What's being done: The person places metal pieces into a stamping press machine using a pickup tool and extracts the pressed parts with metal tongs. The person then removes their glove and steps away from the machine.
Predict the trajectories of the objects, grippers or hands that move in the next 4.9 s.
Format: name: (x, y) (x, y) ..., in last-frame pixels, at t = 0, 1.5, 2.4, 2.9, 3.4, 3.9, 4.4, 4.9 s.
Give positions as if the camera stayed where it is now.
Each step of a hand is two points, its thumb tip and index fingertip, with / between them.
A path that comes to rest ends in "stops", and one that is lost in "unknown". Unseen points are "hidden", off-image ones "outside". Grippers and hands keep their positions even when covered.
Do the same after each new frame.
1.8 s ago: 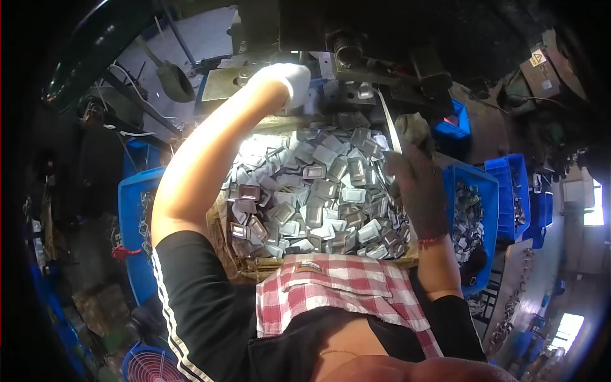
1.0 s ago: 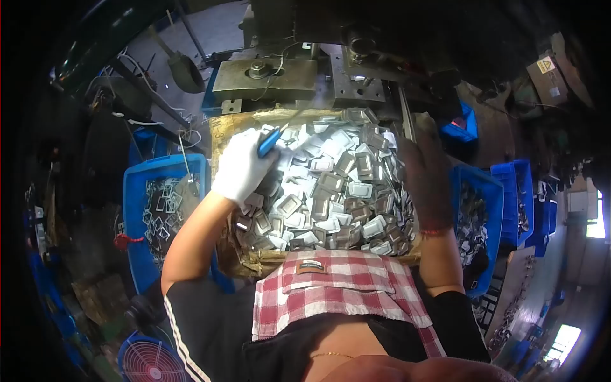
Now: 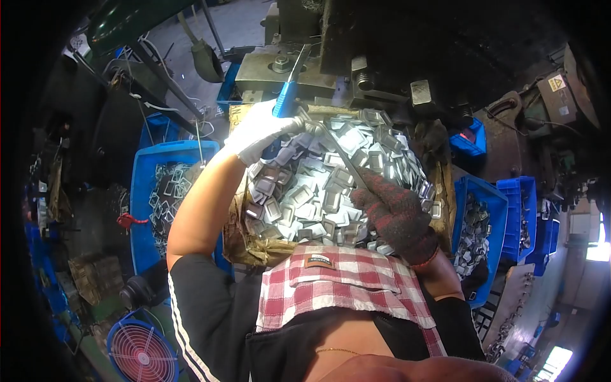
blue-handled pick tool: (286, 95) (279, 90) (329, 80) (298, 126) (287, 134) (288, 100) (309, 91) (332, 74)
long metal tongs: (346, 159) (353, 147) (407, 146) (397, 110) (422, 127) (349, 157) (379, 153) (405, 111)
small rectangular metal piece: hidden (303, 108) (383, 106) hidden hidden hidden hidden hidden
small rectangular metal piece: hidden hidden hidden hidden (283, 125) (309, 119) (343, 115) hidden
left hand: (303, 122)/(300, 117) (300, 106)/(301, 106) (321, 92)/(304, 86) (295, 145)/(279, 131) (278, 144)/(275, 132) (301, 124)/(298, 120) (309, 111)/(299, 107) (327, 87)/(315, 83)
right hand: (359, 197)/(360, 172) (368, 188)/(365, 168) (409, 179)/(412, 162) (398, 131)/(396, 128) (414, 163)/(420, 146) (363, 196)/(361, 175) (387, 189)/(384, 170) (403, 135)/(404, 124)

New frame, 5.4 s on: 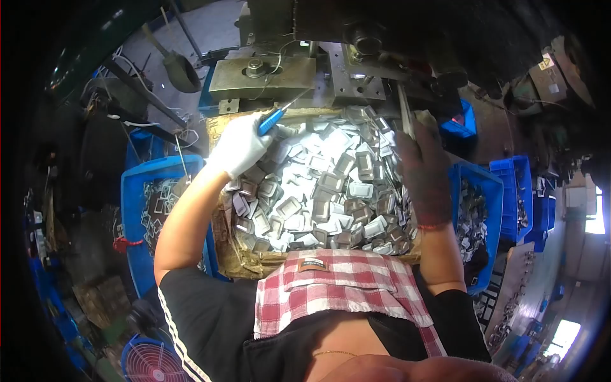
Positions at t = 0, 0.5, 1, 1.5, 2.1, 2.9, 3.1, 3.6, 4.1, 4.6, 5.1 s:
blue-handled pick tool: (274, 118) (254, 115) (272, 106) (319, 62) (296, 145) (264, 107) (269, 104) (290, 90) (318, 63) (272, 144) (271, 103)
long metal tongs: (405, 113) (353, 159) (348, 162) (395, 114) (409, 114) (335, 164) (344, 162) (358, 161) (392, 113) (392, 113) (344, 162)
small rectangular metal piece: hidden (277, 137) (304, 123) hidden hidden hidden hidden hidden hidden hidden hidden
small rectangular metal piece: hidden hidden hidden hidden hidden (290, 125) (296, 125) (315, 120) hidden hidden hidden
left hand: (278, 136)/(275, 127) (281, 137)/(274, 131) (288, 126)/(283, 127) (310, 82)/(298, 83) (284, 161)/(274, 149) (287, 131)/(284, 131) (289, 130)/(286, 125) (302, 117)/(296, 120) (303, 73)/(296, 76) (278, 155)/(268, 141) (296, 124)/(292, 122)
right hand: (403, 144)/(411, 123) (367, 199)/(363, 178) (366, 201)/(361, 174) (399, 140)/(398, 128) (407, 144)/(411, 124) (359, 207)/(352, 184) (361, 204)/(358, 180) (377, 200)/(374, 179) (391, 140)/(389, 132) (390, 154)/(394, 136) (361, 204)/(357, 183)

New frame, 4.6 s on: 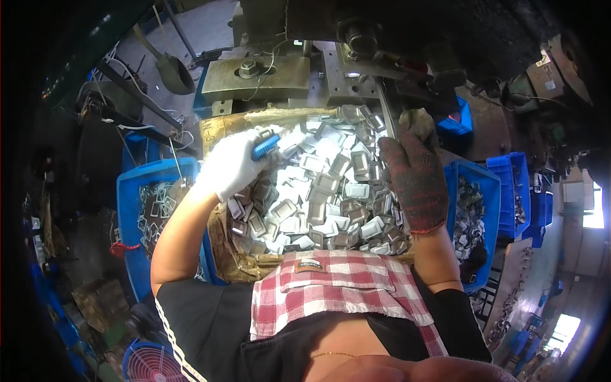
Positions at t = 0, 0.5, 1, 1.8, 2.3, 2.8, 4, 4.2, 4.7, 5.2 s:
blue-handled pick tool: (266, 146) (264, 105) (263, 108) (307, 80) (270, 111) (266, 103) (282, 136) (271, 132) (256, 104) (256, 105)
long metal tongs: (388, 113) (339, 163) (352, 153) (390, 113) (403, 113) (338, 161) (380, 105) (382, 105) (342, 157) (326, 160)
small rectangular metal piece: hidden (290, 121) (310, 116) hidden hidden hidden hidden hidden hidden hidden
left hand: (273, 157)/(262, 143) (290, 125)/(286, 123) (270, 127)/(260, 124) (310, 97)/(290, 96) (279, 130)/(270, 124) (290, 128)/(287, 126) (260, 139)/(262, 123) (254, 137)/(247, 127) (278, 122)/(279, 122) (279, 117)/(285, 120)
right hand: (386, 154)/(390, 136) (357, 206)/(352, 184) (368, 195)/(361, 173) (391, 145)/(387, 139) (403, 144)/(408, 129) (355, 201)/(351, 180) (387, 140)/(383, 127) (387, 142)/(382, 126) (360, 202)/(355, 172) (349, 201)/(342, 177)

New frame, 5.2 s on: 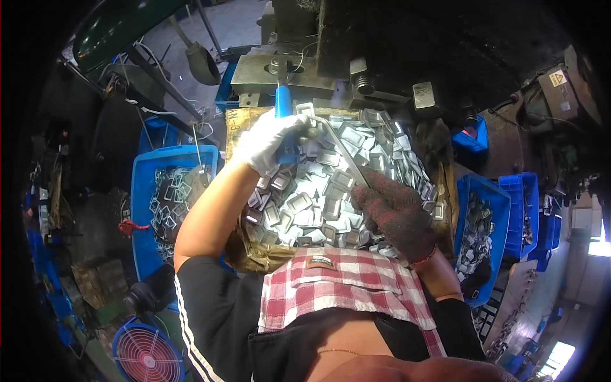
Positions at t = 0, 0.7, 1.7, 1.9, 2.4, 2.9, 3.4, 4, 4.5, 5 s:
blue-handled pick tool: (284, 99) (336, 65) (288, 96) (292, 99) (321, 88) (309, 86) (270, 101) (285, 103) (318, 94) (331, 115)
long metal tongs: (347, 157) (412, 117) (357, 156) (357, 154) (405, 154) (406, 113) (425, 128) (353, 157) (413, 152) (404, 114)
small rectangular metal piece: hidden hidden (311, 112) (316, 114) (373, 110) hidden hidden hidden hidden hidden
small rectangular metal piece: hidden hidden hidden hidden hidden hidden (288, 120) (309, 117) (384, 107) hidden
left hand: (305, 113)/(309, 117) (325, 78)/(315, 80) (308, 117)/(307, 118) (314, 118)/(316, 119) (313, 103)/(296, 94) (304, 98)/(293, 92) (288, 121)/(277, 120) (309, 121)/(310, 122) (317, 112)/(301, 107) (336, 131)/(325, 120)
right hand: (365, 197)/(360, 174) (416, 139)/(415, 127) (373, 198)/(368, 177) (376, 196)/(367, 173) (411, 190)/(408, 174) (406, 140)/(406, 127) (422, 154)/(426, 137) (369, 197)/(364, 172) (416, 189)/(414, 175) (405, 139)/(404, 127)

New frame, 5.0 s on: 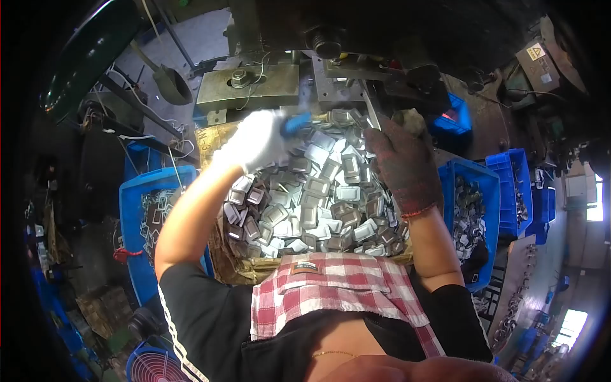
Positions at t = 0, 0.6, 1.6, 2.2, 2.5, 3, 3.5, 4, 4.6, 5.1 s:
blue-handled pick tool: (297, 122) (252, 113) (300, 84) (263, 142) (268, 110) (275, 85) (257, 145) (261, 149) (250, 148) (240, 113)
long metal tongs: (371, 111) (349, 153) (391, 142) (367, 109) (389, 109) (371, 112) (401, 111) (376, 154) (373, 160) (337, 161)
small rectangular metal piece: hidden (277, 127) (358, 101) hidden hidden hidden hidden hidden hidden hidden
left hand: (303, 138)/(292, 128) (276, 131)/(273, 130) (288, 96)/(274, 92) (248, 157)/(243, 139) (268, 126)/(253, 125) (269, 98)/(257, 94) (251, 155)/(238, 150) (254, 156)/(247, 156) (273, 164)/(264, 146) (262, 125)/(262, 124)
right hand: (374, 137)/(373, 124) (363, 192)/(360, 170) (401, 175)/(397, 160) (376, 134)/(376, 129) (386, 139)/(388, 128) (371, 137)/(367, 130) (397, 156)/(400, 139) (381, 191)/(378, 178) (381, 193)/(377, 186) (354, 203)/(347, 179)

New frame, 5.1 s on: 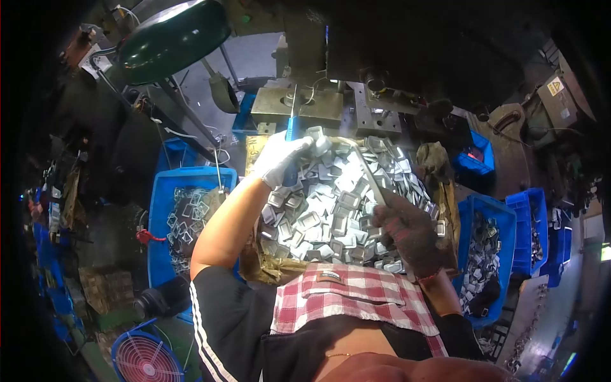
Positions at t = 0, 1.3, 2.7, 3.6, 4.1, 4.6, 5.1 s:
blue-handled pick tool: (292, 127) hidden (288, 149) (335, 114) (343, 175) (297, 130) (294, 137)
long metal tongs: (370, 178) (409, 143) (377, 176) (410, 143) (417, 136) (361, 180) (377, 178)
small rectangular metal piece: hidden hidden hidden hidden hidden (321, 145) (342, 142)
left hand: (310, 140)/(309, 139) (341, 104)/(333, 105) (297, 159)/(293, 151) (332, 123)/(322, 117) (333, 178)/(332, 170) (317, 150)/(318, 152) (304, 151)/(302, 160)
right hand: (382, 214)/(377, 194) (415, 167)/(412, 157) (378, 209)/(374, 195) (418, 168)/(414, 159) (418, 154)/(417, 148) (373, 215)/(371, 198) (386, 213)/(384, 196)

